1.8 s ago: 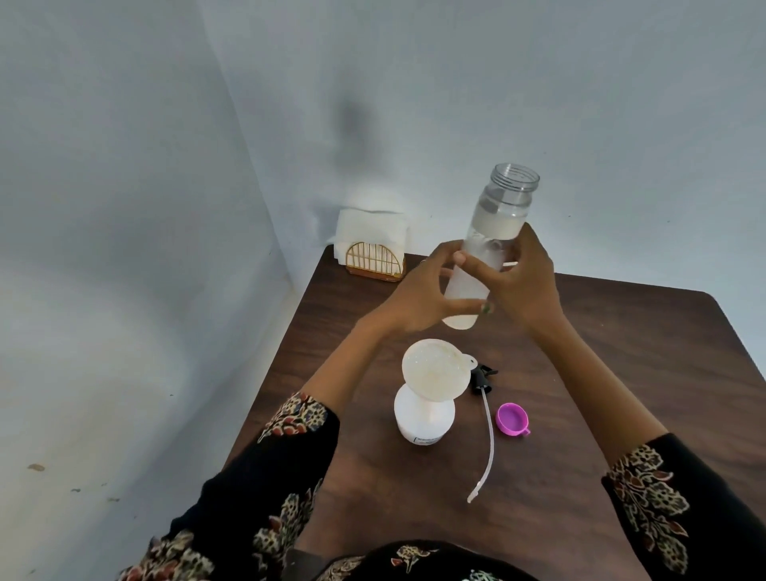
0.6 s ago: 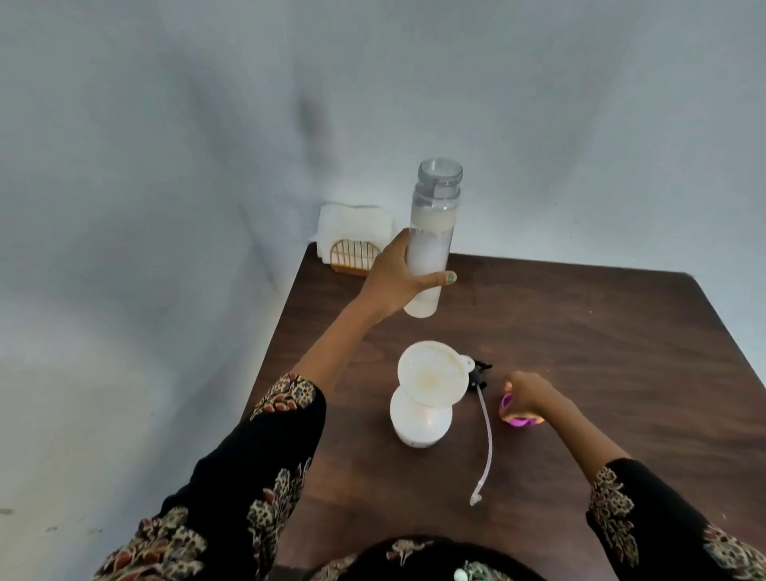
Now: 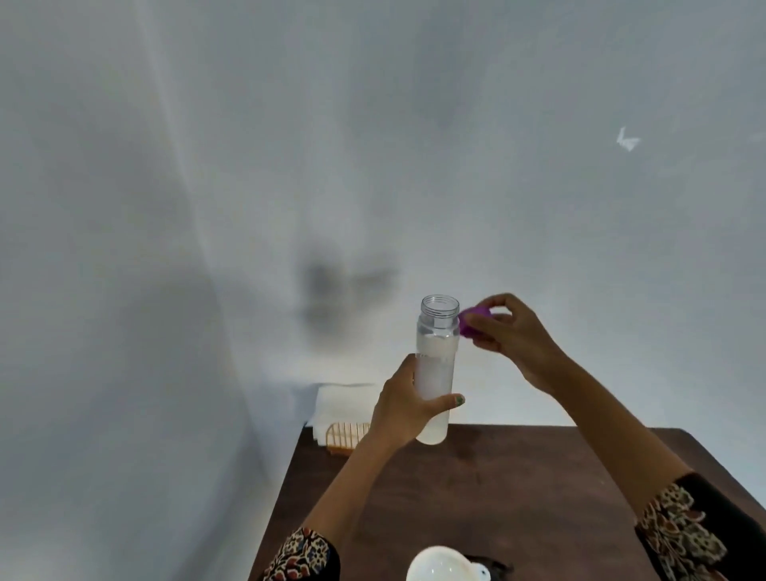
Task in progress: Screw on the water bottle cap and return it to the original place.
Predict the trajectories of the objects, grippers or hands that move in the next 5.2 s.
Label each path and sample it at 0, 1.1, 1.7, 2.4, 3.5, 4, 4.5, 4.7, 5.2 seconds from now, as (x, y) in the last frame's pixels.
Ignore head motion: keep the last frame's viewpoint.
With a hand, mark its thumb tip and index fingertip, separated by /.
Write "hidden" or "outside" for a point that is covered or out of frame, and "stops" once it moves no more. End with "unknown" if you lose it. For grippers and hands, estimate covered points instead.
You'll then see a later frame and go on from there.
clear water bottle: (436, 369) (440, 350) (441, 360) (443, 365) (440, 392) (435, 434) (411, 401) stops
purple bottle cap: (475, 321) (449, 287) (449, 299) (446, 305) (434, 332) (432, 393) (409, 370) (410, 371) (413, 365)
left hand: (466, 397)/(434, 362) (465, 372)/(433, 334) (465, 382)/(434, 341) (466, 388)/(437, 348) (464, 413)/(439, 374) (446, 442)/(425, 414) (426, 407)/(400, 381) (428, 412)/(397, 389) (407, 502)/(407, 482)
right hand: (467, 322)/(476, 312) (427, 300)/(449, 280) (424, 288)/(447, 298) (428, 277)/(439, 279) (417, 362)/(418, 334) (428, 409)/(421, 382) (403, 379)/(400, 357) (405, 385)/(403, 350) (443, 452)/(435, 440)

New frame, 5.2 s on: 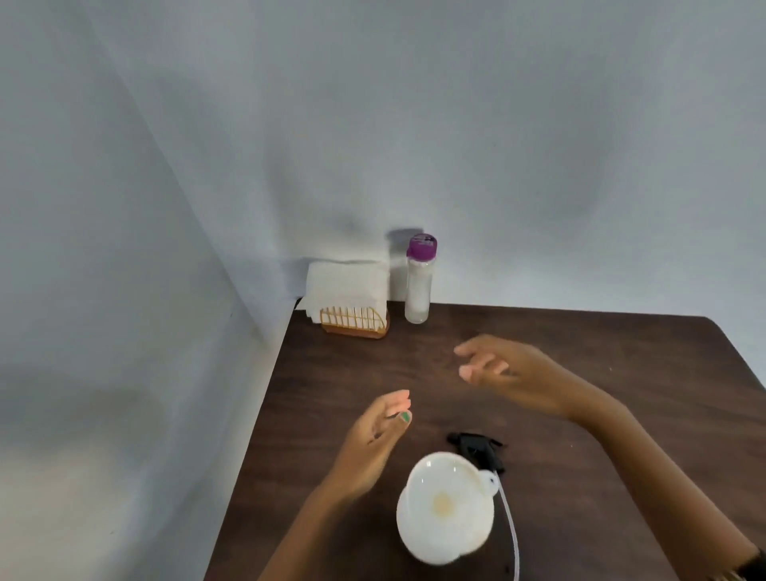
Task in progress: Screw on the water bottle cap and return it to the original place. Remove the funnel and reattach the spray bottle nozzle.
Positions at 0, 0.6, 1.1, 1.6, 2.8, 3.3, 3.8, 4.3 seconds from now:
white funnel: (449, 500) (464, 536) (464, 542) (459, 536) (465, 557) (476, 460) (472, 327) (467, 321)
left hand: (412, 415)/(413, 392) (484, 574)/(449, 468) (481, 577)/(446, 473) (476, 567)/(442, 469) (474, 573)/(443, 477) (451, 454)/(446, 384) (449, 346)/(459, 302) (454, 349)/(448, 310)
right hand: (462, 370)/(452, 352) (485, 492)/(463, 472) (483, 496)/(468, 463) (481, 494)/(466, 453) (488, 499)/(470, 477) (504, 416)/(483, 403) (495, 325)/(488, 308) (490, 327)/(482, 308)

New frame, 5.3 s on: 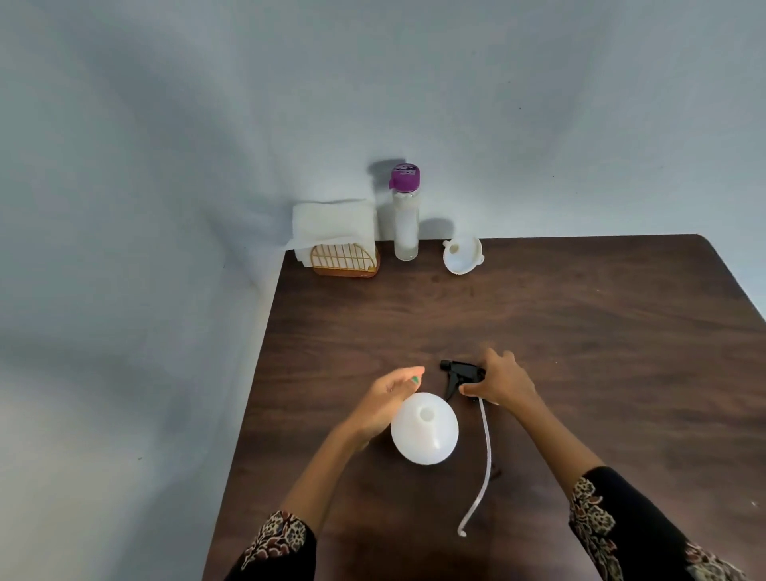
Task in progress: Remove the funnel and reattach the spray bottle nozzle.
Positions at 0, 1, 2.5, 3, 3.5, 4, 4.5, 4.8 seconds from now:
black spray nozzle with tube: (466, 375) (442, 199) (425, 354) (412, 362) (412, 393) (412, 391) (413, 392) (421, 388)
left hand: (415, 380)/(424, 369) (432, 402)/(442, 385) (436, 419)/(433, 402) (442, 429)/(432, 411) (430, 433)/(417, 402) (425, 432)/(419, 409) stops
right hand: (461, 388)/(483, 362) (454, 261)/(493, 189) (431, 404)/(458, 349) (416, 407)/(437, 362) (415, 430)/(426, 388) (402, 436)/(419, 413) (407, 431)/(406, 411) (399, 426)/(429, 420)

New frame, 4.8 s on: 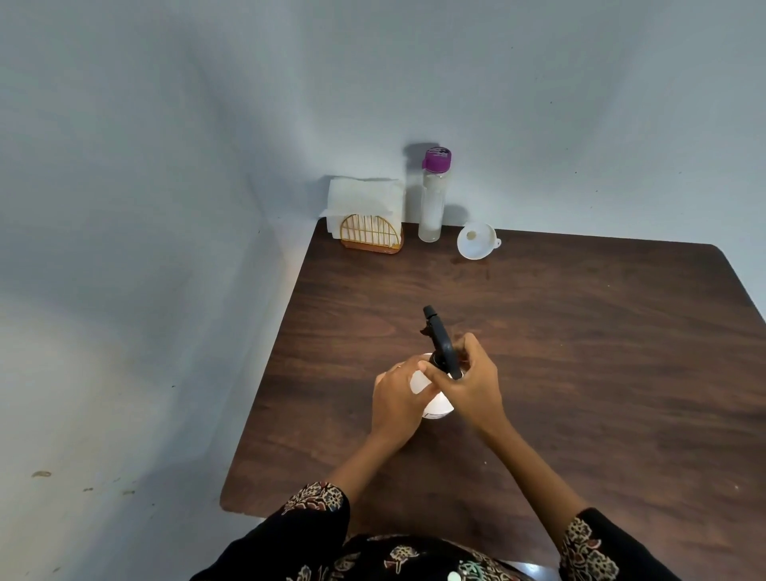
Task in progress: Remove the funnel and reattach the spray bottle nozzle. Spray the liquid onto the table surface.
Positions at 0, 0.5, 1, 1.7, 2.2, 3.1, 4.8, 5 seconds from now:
right hand: (420, 366)/(447, 363) (419, 368)/(428, 353) (422, 357)/(449, 360) (416, 365)/(440, 363) (424, 371)/(429, 353) (430, 373)/(445, 360) unknown

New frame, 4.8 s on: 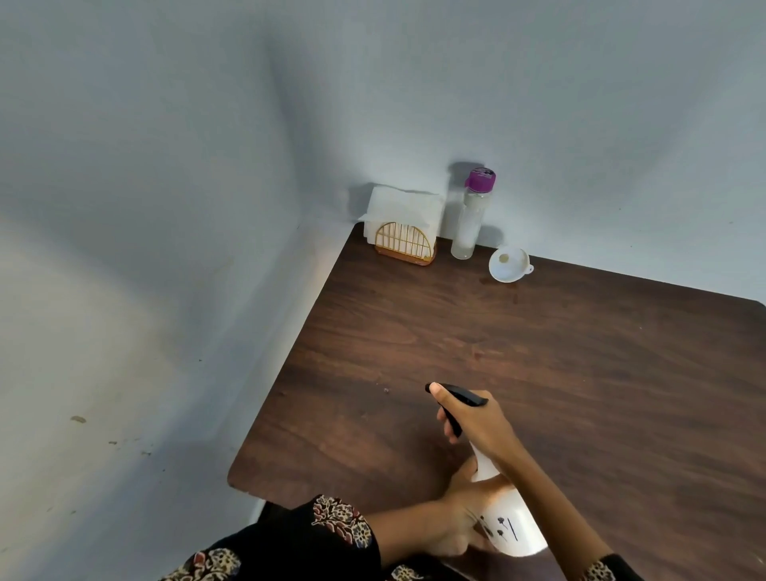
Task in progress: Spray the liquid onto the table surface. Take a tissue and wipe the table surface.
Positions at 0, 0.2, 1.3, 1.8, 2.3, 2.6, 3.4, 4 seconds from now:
white spray bottle: hidden hidden hidden (549, 373) (577, 252) (566, 257) (565, 265) (565, 265)
black spray nozzle with tube: hidden hidden hidden (568, 305) (600, 207) (584, 213) stops

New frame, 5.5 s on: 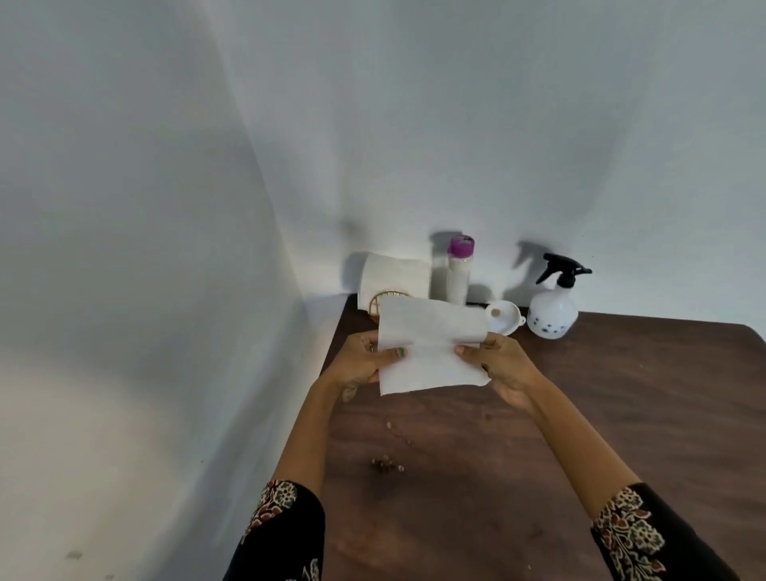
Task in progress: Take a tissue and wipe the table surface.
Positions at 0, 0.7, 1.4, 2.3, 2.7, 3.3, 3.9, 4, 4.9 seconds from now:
white tissue: (431, 345) (444, 420) (451, 455) (435, 464) (442, 466) (496, 377) (394, 405) (363, 439) (364, 508)
left hand: (407, 348)/(408, 336) (415, 388)/(419, 379) (433, 410)/(417, 384) (427, 438)/(427, 433) (432, 448)/(427, 430) (346, 449)/(331, 424) (338, 465)/(328, 437) stops
right hand: (455, 350)/(451, 339) (489, 410)/(466, 411) (451, 443)/(449, 442) (457, 447)/(443, 440) (442, 459)/(429, 448) (508, 390)/(491, 369) (390, 426)/(383, 392) (365, 461)/(351, 446) (369, 552)/(350, 526)

